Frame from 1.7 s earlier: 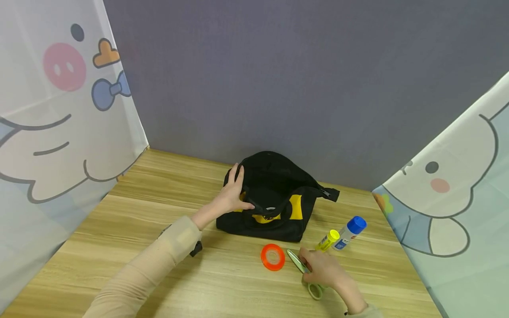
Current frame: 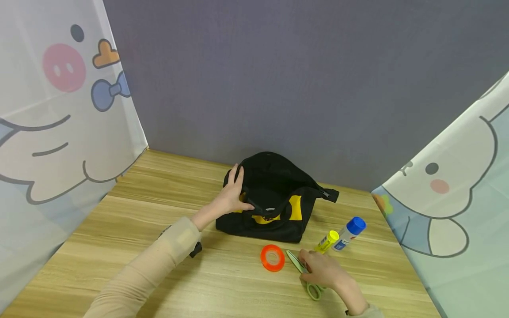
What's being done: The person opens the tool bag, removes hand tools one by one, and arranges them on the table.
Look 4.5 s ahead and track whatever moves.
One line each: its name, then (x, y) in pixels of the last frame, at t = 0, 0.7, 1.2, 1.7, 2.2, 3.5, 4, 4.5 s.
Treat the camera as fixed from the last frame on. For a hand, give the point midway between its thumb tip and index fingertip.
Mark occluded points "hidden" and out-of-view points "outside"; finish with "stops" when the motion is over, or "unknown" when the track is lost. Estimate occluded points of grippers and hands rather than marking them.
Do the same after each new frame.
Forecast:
right hand: (303, 280) (296, 254) (287, 219) (274, 202) (264, 192) unknown

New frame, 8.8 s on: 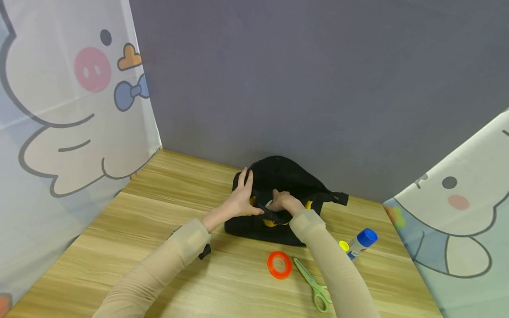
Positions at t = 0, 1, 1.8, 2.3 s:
white tape roll: (274, 207) (277, 199) (279, 189) (288, 200)
right hand: (270, 202) (270, 194) (268, 187) (277, 197)

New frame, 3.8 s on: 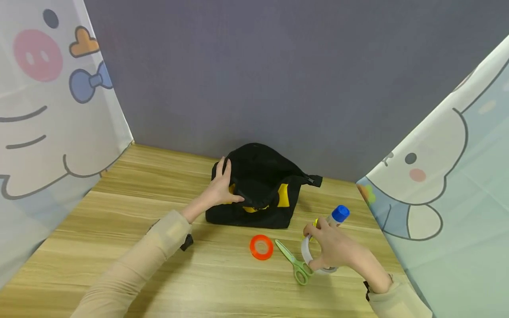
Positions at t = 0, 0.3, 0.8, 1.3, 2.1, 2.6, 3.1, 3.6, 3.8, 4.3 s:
white tape roll: (320, 254) (331, 264) (341, 265) (337, 265) stops
right hand: (310, 258) (321, 267) (330, 267) (327, 268) (326, 269) (326, 266) (334, 253) (302, 210) (289, 198) (259, 178)

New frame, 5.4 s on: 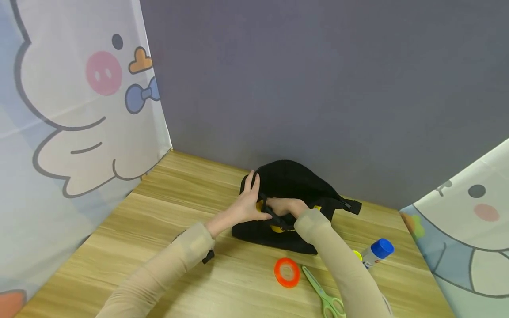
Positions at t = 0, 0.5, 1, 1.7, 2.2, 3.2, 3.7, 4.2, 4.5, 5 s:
teal utility knife: hidden hidden (276, 203) (276, 203) (277, 203) (283, 198) (286, 192) (287, 190) (290, 190) (297, 190)

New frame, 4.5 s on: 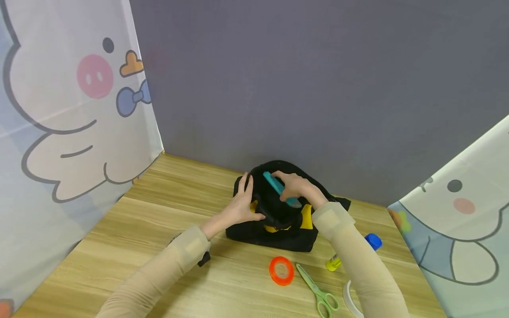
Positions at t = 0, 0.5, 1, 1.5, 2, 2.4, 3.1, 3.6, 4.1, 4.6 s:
teal utility knife: (282, 190) (289, 190) (306, 198) (334, 216) (370, 225) (388, 232) (393, 244) (386, 253) (379, 266) (374, 269)
right hand: (276, 187) (285, 187) (302, 197) (330, 216) (368, 225) (386, 230) (393, 243) (388, 254) (381, 259) (377, 262)

